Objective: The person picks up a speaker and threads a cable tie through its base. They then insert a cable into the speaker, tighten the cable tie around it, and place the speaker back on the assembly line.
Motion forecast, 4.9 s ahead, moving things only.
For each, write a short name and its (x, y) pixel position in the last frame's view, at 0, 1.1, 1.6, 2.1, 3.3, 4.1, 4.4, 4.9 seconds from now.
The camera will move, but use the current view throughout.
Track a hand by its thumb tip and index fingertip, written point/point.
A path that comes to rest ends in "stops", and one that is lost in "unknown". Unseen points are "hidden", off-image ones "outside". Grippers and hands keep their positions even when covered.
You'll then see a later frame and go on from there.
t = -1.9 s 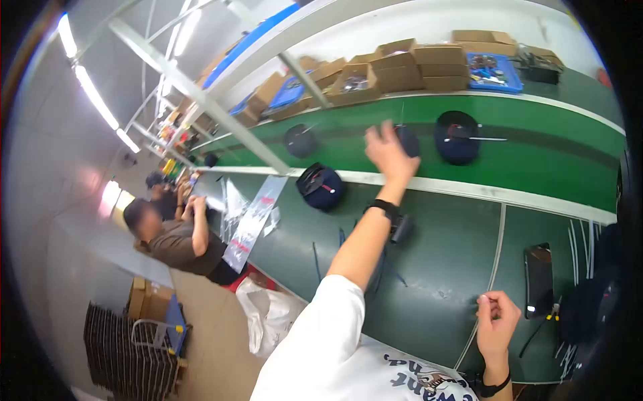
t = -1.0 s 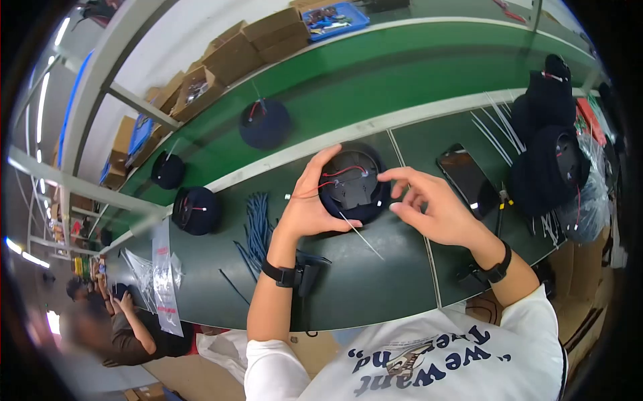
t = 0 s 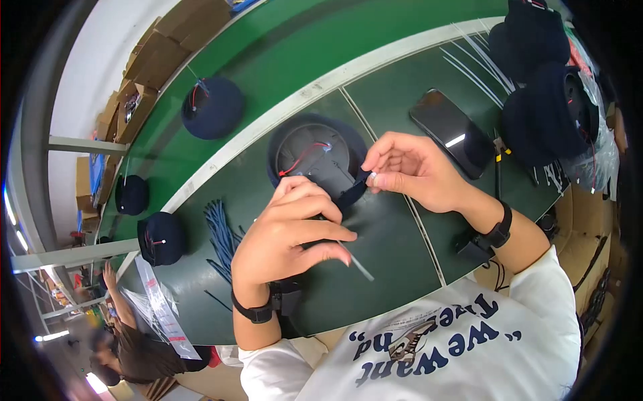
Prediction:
round navy speaker: (318, 160) (314, 155) (317, 157) (328, 175) (328, 175) (339, 176) stops
white cable tie: (352, 259) (354, 191) (372, 192) (380, 197) (380, 197) (388, 198) (378, 209) (398, 208)
left hand: (347, 272)/(348, 239) (342, 203)/(336, 196) (347, 194)/(347, 195) (296, 249)/(252, 163) (285, 243)/(229, 172) (367, 224)/(337, 182) (351, 236)/(296, 141) (258, 219)/(228, 201)
right hand: (375, 182)/(366, 171) (371, 191)/(368, 180) (398, 204)/(407, 194) (381, 204)/(347, 116) (390, 235)/(374, 187) (403, 203)/(402, 184) (378, 220)/(354, 123) (382, 206)/(365, 109)

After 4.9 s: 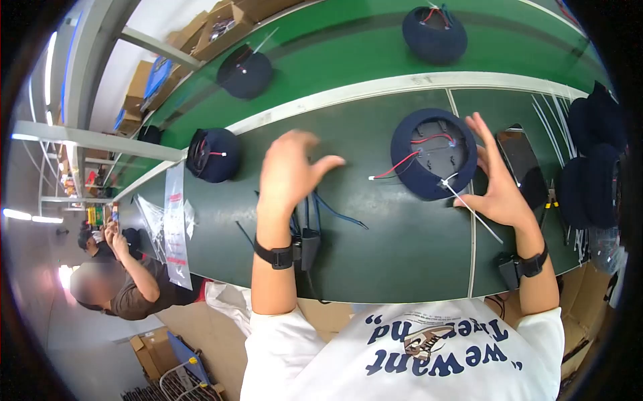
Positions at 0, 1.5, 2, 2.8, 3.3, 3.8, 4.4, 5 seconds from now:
round navy speaker: (433, 154) (474, 141) (474, 141) (441, 180) (446, 176) (443, 175) (436, 175) (429, 176)
white cable tie: (468, 208) (479, 209) (479, 209) (504, 201) (513, 198) (512, 191) (509, 192) (506, 196)
short blue cable: hidden (481, 168) (480, 165) (506, 195) (477, 220) (480, 220) (468, 214) (470, 210)
left hand: (337, 169)/(314, 141) (476, 168)/(485, 153) (468, 161)/(477, 147) (420, 220)/(452, 146) (441, 213)/(465, 168) (445, 213)/(471, 161) stops
right hand: (456, 200)/(476, 114) (489, 172)/(485, 160) (488, 169)/(481, 155) (496, 196)/(497, 186) (476, 218)/(474, 211) (470, 213)/(472, 204) (470, 214)/(468, 205) (468, 208)/(471, 205)

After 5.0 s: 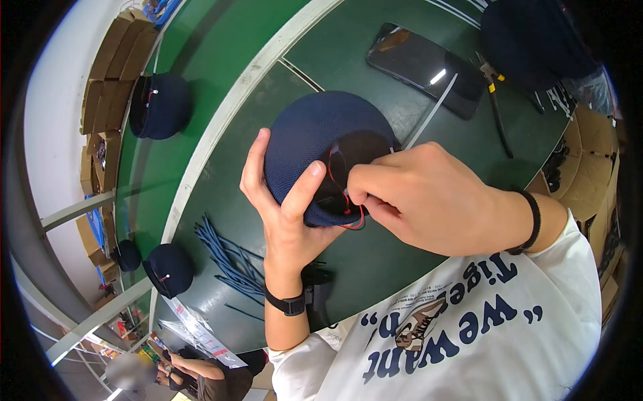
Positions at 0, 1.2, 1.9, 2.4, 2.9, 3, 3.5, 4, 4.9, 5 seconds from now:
round navy speaker: (332, 158) (168, 172) (184, 121) stops
round navy speaker: (161, 105) (161, 105) (174, 60) (250, 178) (240, 176) (241, 173) (244, 165) (246, 166) (283, 157) (287, 153)
white cable tie: (432, 113) (147, 124) (160, 89) stops
white cable tie: (158, 55) (158, 55) (214, 123) (303, 219) (303, 225) (281, 205) (300, 191) (287, 178) (332, 223) (325, 228)
left hand: (362, 204)/(317, 156) (175, 182)/(120, 200) (210, 50)/(141, 81) (271, 228)/(203, 139) (308, 214)/(302, 206) (290, 206)/(282, 202) (303, 203)/(294, 199) (313, 190)/(309, 182) (307, 224)/(218, 137) (323, 214)/(228, 130)
right hand: (372, 196)/(368, 197) (370, 136)/(367, 133) (372, 133)/(372, 135) (327, 155)/(296, 134) (315, 150)/(304, 145) (335, 151)/(325, 146) (337, 174)/(323, 170) (327, 187)/(327, 182) (352, 173)/(304, 83) (343, 192)/(288, 84)

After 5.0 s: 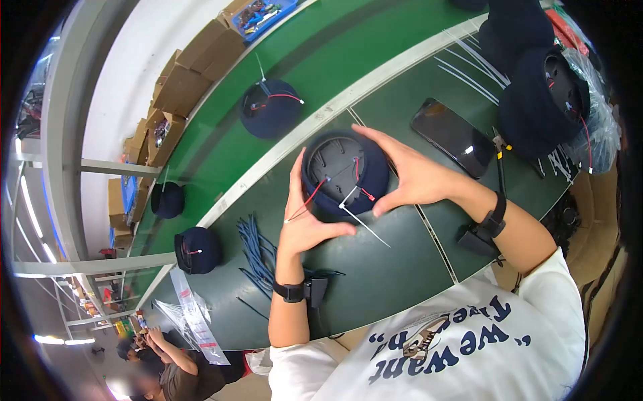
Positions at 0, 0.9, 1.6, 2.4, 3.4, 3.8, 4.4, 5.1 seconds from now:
round navy speaker: (345, 175) (349, 179) (346, 179) (347, 184) (355, 187) (351, 189) (349, 184) (360, 183)
white cable tie: (363, 225) (363, 234) (364, 214) (364, 238) (381, 228) (383, 230) (378, 218) (388, 225)
left hand: (358, 226)/(305, 149) (366, 226)/(324, 153) (366, 227)/(350, 195) (332, 217)/(306, 167) (369, 226)/(336, 168) (368, 221)/(336, 167) (372, 221)/(371, 210) (376, 219)/(327, 155)
right hand: (376, 212)/(356, 129) (369, 216)/(344, 150) (381, 205)/(375, 195) (368, 173)/(361, 123) (368, 181)/(351, 165) (369, 186)/(351, 171) (397, 223)/(408, 219) (376, 173)/(351, 143)

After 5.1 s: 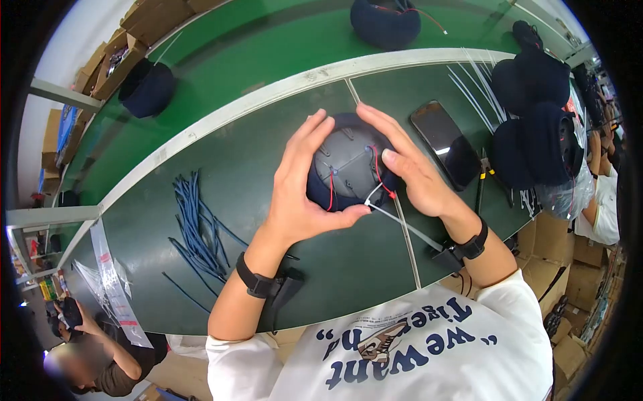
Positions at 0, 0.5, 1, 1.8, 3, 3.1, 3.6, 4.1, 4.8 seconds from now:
round navy speaker: (350, 163) (350, 166) (349, 169) (347, 160) (350, 166) (350, 166) (350, 166) (350, 166) (375, 187)
white cable tie: (397, 221) (391, 220) (402, 221) (388, 203) (422, 250) (422, 250) hidden hidden (422, 215)
short blue cable: hidden hidden hidden hidden (380, 204) (405, 189) (374, 185) (399, 187) (450, 202)
left hand: (363, 209)/(333, 119) (346, 195)/(330, 125) (359, 204)/(342, 146) (366, 209)/(377, 199) (363, 211)/(362, 203) (366, 196)/(369, 187) (376, 195)/(368, 161) (377, 211)/(369, 169) (342, 250)/(374, 155)
right hand: (384, 157)/(361, 114) (389, 154)/(362, 116) (394, 174)/(383, 156) (399, 204)/(412, 202) (465, 117)/(415, 118) (497, 114)/(454, 99) (381, 187)/(379, 173) (379, 190)/(370, 185) (424, 206)/(424, 192)

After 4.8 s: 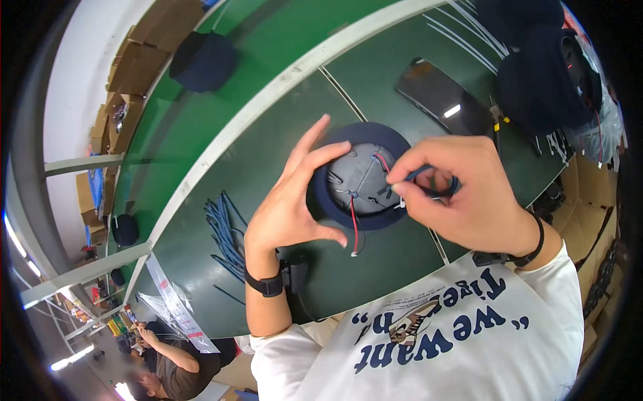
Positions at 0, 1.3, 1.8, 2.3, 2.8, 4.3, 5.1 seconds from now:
round navy speaker: (364, 175) (364, 161) (359, 156) (363, 157) (364, 158) (356, 153) (197, 91)
round navy speaker: (203, 60) (203, 60) (203, 60) (203, 60) (203, 60) (203, 60) outside
white cable tie: (404, 203) (440, 134) (430, 130) (429, 130) (431, 133) (429, 129) (195, 46)
short blue cable: (437, 180) (414, 196) (420, 188) (419, 189) (407, 196) hidden hidden
left hand: (348, 242)/(349, 145) (376, 194)/(358, 164) (377, 187)/(348, 150) (375, 186)/(358, 158) (377, 186)/(365, 166) (376, 189)/(339, 147) (220, 107)/(156, 106)
right hand: (407, 190)/(402, 176) (399, 199)/(402, 194) (393, 196)/(392, 192) (397, 194)/(395, 191) (397, 201)/(392, 195) (395, 199)/(382, 185) (304, 2)/outside

